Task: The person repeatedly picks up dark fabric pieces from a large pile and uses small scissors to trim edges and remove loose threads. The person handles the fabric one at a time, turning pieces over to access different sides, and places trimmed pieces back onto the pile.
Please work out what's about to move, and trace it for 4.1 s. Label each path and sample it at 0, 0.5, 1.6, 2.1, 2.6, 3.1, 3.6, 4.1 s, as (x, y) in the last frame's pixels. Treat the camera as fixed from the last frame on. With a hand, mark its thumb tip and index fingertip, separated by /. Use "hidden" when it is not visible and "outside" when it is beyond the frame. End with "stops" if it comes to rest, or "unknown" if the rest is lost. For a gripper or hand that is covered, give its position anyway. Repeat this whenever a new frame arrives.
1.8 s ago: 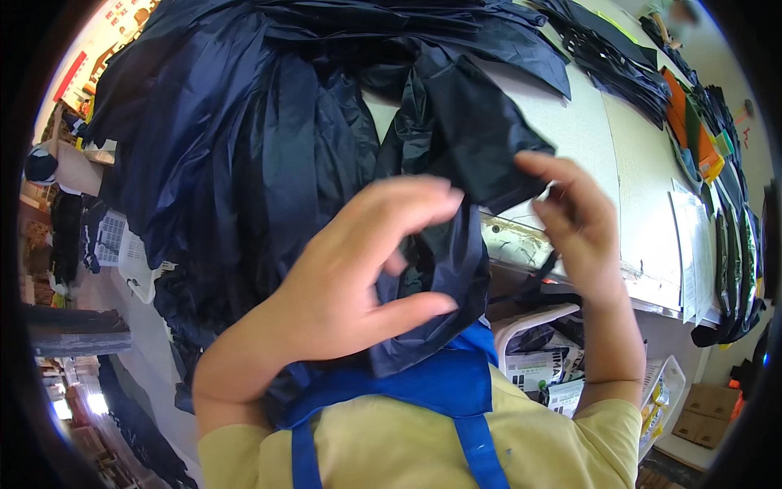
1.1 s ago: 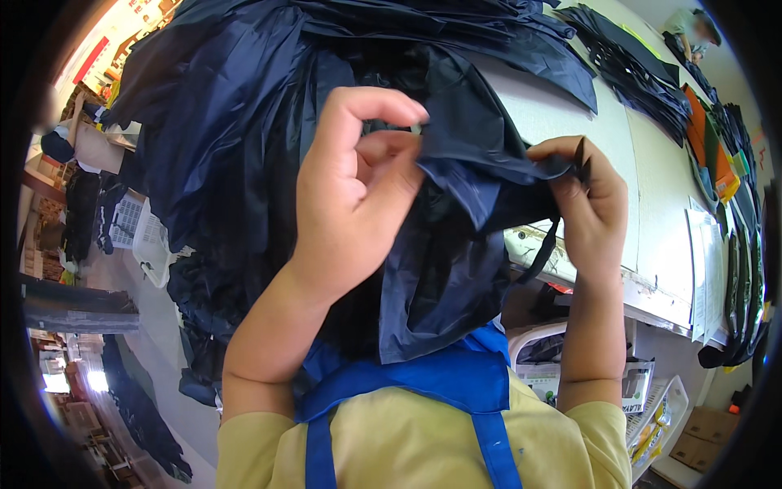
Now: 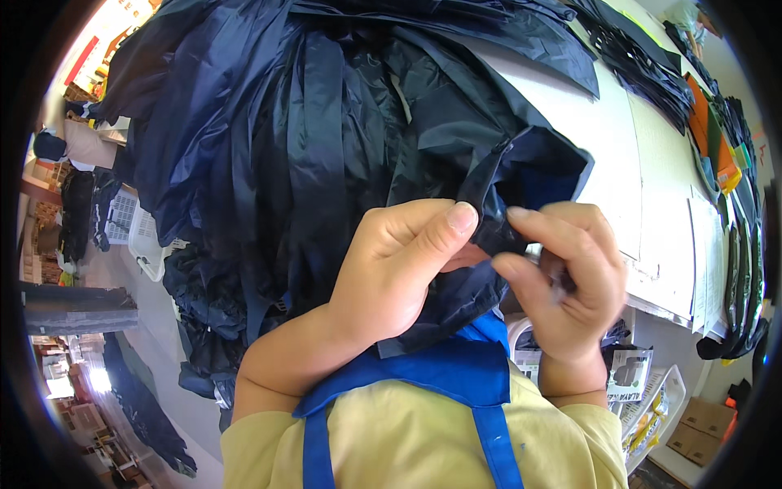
small thread scissors with black strap: (558, 279) (556, 270) (562, 313) (585, 95) (589, 128) (479, 215) (435, 148) (483, 246)
dark navy fabric piece with snap button: (489, 153) (496, 153) (505, 155) (330, 159) hidden hidden hidden hidden
dark navy hemmed fabric piece: (544, 46) (544, 46) (544, 46) (543, 42) (401, 126) (367, 145) (355, 156) (356, 161)
left hand: (450, 222)/(481, 232) (466, 228)/(486, 239) (454, 235)/(458, 232) (347, 286)/(324, 280) (408, 128)/(399, 93) (384, 216)/(381, 144) (362, 228)/(353, 172) (349, 240)/(347, 209)
right hand: (491, 266)/(520, 219) (519, 247)/(520, 239) (538, 357)/(553, 292) (582, 96)/(579, 91) (556, 107)/(474, 64) (463, 198)/(447, 181) (414, 157)/(425, 125) (432, 255)/(441, 240)

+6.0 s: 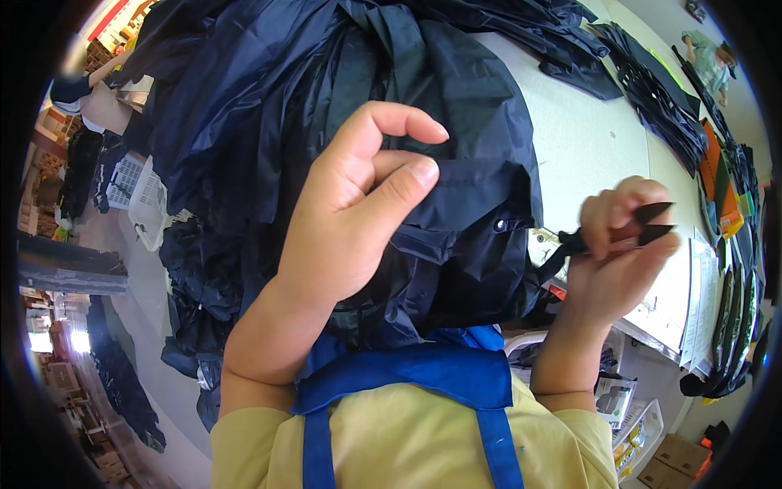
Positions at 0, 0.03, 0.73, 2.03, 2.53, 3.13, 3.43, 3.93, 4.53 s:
small thread scissors with black strap: (635, 227) (645, 228) (490, 291) (509, 266) (460, 261) (545, 259) (598, 113) (533, 85) (579, 92)
dark navy hemmed fabric piece: (464, 159) (464, 160) (416, 162) (396, 178) (383, 178) (374, 194) (274, 135) stops
dark navy hemmed fabric piece: hidden hidden hidden hidden hidden hidden hidden (477, 29) (491, 19)
left hand: (433, 165)/(436, 138) (427, 163)/(432, 135) (297, 161)/(302, 135) (405, 266)/(414, 233) (408, 273)/(418, 242) (328, 278)/(329, 247) (170, 237)/(167, 213) (459, 204)/(428, 80) (441, 98)/(430, 31)
right hand: (669, 256)/(627, 193) (682, 253)/(642, 197) (462, 258)/(473, 250) (469, 286)/(498, 240) (452, 284)/(474, 253) (528, 274)/(531, 228) (590, 106)/(583, 100) (507, 81)/(479, 72) (572, 71)/(567, 53)

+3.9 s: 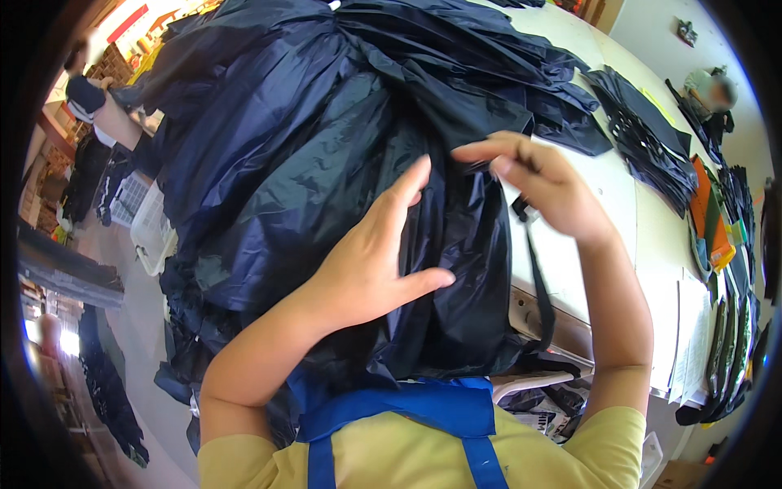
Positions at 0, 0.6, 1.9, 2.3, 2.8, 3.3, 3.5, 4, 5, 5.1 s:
small thread scissors with black strap: (519, 165) (569, 155) (435, 264) (427, 238) (475, 225) (492, 201) (499, 195) (517, 159) (471, 165) (480, 194)
dark navy hemmed fabric piece: (470, 110) (484, 99) (296, 221) (342, 188) (360, 193) (386, 193) (376, 191) (350, 242) stops
dark navy hemmed fabric piece: hidden hidden hidden hidden hidden hidden hidden (446, 137) (374, 150) (371, 149)
left hand: (446, 276)/(422, 163) (434, 176)/(427, 112) (268, 240)/(271, 214) (324, 275)/(300, 214) (337, 225)/(342, 210) (362, 201)/(355, 207) (347, 162)/(349, 175) (383, 255)/(366, 240) (332, 180)/(335, 174) (321, 174)/(327, 174)
right hand: (494, 163)/(470, 152) (563, 135)/(559, 116) (424, 281)/(400, 238) (402, 238)/(382, 224) (429, 237)/(431, 204) (448, 207)/(439, 183) (460, 208)/(445, 188) (489, 166)/(486, 149) (431, 185)/(429, 155) (439, 192)/(433, 173)

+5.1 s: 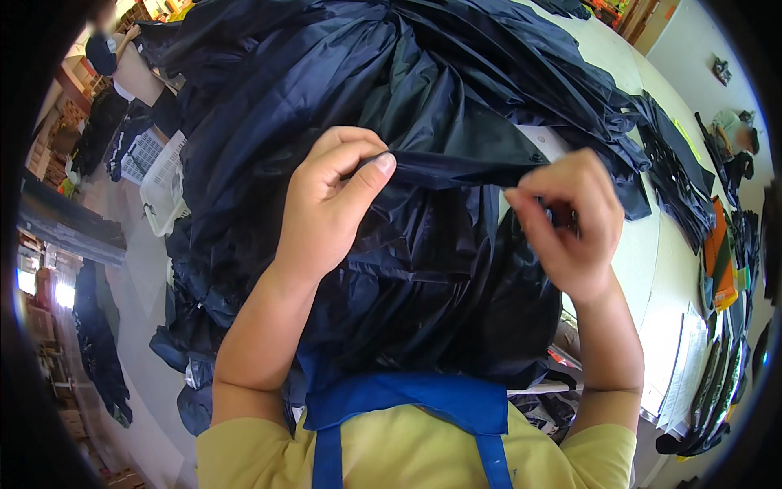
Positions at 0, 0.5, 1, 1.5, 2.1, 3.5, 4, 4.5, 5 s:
small thread scissors with black strap: (558, 214) (549, 262) (570, 224) (551, 184) (524, 138) (499, 140) (505, 128) (474, 127) (463, 122)
dark navy hemmed fabric piece: (452, 144) (417, 154) (425, 159) (386, 139) (337, 155) (381, 218) stops
dark navy fabric piece: hidden hidden hidden (468, 113) (445, 136) (441, 135) (448, 133) (438, 143) (437, 143)
left hand: (390, 161)/(393, 161) (307, 129)/(331, 117) (320, 128)/(345, 116) (307, 180)/(329, 156) (276, 137)/(294, 118) (437, 111)/(444, 116) (436, 109)/(445, 109) stops
right hand: (513, 202)/(520, 186) (531, 231)/(518, 211) (550, 219)/(546, 196) (538, 141)/(541, 114) (495, 140)/(496, 127) (467, 132)/(464, 118) (499, 144)/(498, 105) (483, 143)/(477, 113) (471, 138)/(467, 113)

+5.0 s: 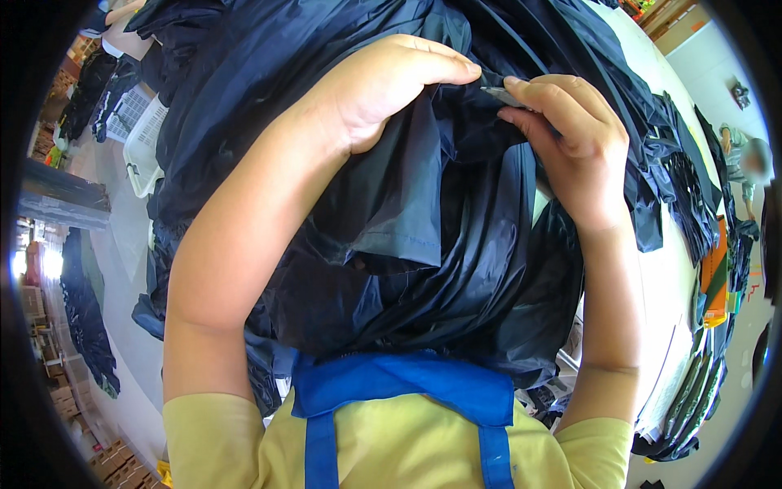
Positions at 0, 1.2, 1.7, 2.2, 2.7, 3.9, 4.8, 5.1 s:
small thread scissors with black strap: (508, 97) (419, 253) (525, 223) (549, 230) (560, 250) (545, 280) (535, 274) (557, 281)
dark navy fabric piece: (470, 116) (446, 114) (454, 219) (472, 189) (487, 192) (520, 220) (531, 210) (542, 217)
left hand: (472, 72)/(478, 72) (453, 49)/(478, 66) (414, 238)/(472, 179) (465, 270)/(468, 256) (468, 257)/(463, 252) (502, 251)/(491, 250) (520, 251)/(509, 256) (524, 257)/(510, 261)
right hand: (513, 117)/(517, 87) (434, 255)/(442, 234) (484, 238)/(494, 208) (505, 242)/(512, 223) (509, 268)/(525, 231) (542, 294)/(561, 283) (530, 287)/(550, 285) (552, 296)/(578, 287)

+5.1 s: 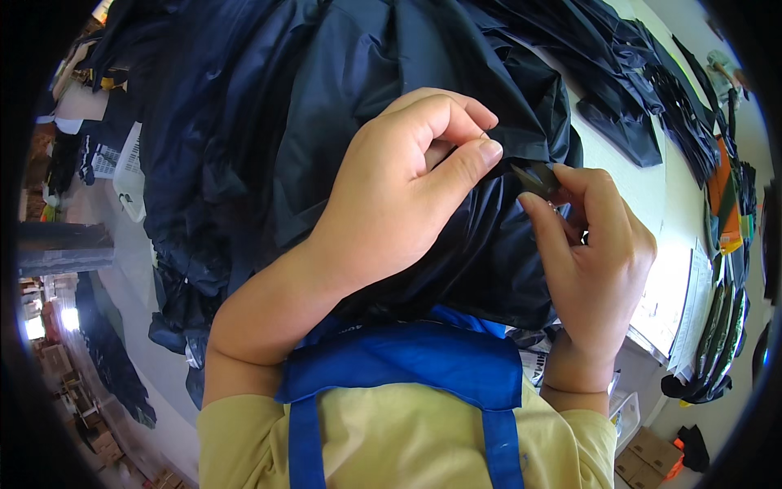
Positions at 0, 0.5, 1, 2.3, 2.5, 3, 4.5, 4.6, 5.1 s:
small thread scissors with black strap: (540, 183) (566, 167) (600, 133) (591, 164) (551, 147) (514, 184) (519, 130) (519, 147) (648, 127)
dark navy fabric piece: (495, 104) (535, 122) (548, 121) (476, 116) (467, 112) (451, 121) (461, 126) (453, 137) (473, 129)
dark navy fabric piece: (623, 128) (623, 128) (623, 128) (623, 128) (623, 128) (623, 128) (623, 128) (623, 128) (627, 96)
left hand: (487, 153)/(475, 162) (489, 138)/(518, 110) (571, 140)/(584, 93) (482, 34)/(489, 30) (482, 43)/(489, 37) (470, 51)/(478, 48) (480, 67)/(485, 61) (466, 99)/(475, 87) (484, 166)/(509, 123)
right hand: (539, 202)/(566, 185) (555, 186)/(583, 169) (566, 146)/(587, 119) (531, 154)/(579, 124) (506, 139)/(536, 119) (507, 166)/(513, 148) (517, 156)/(539, 132) (524, 165)/(548, 138) (640, 133)/(642, 130)

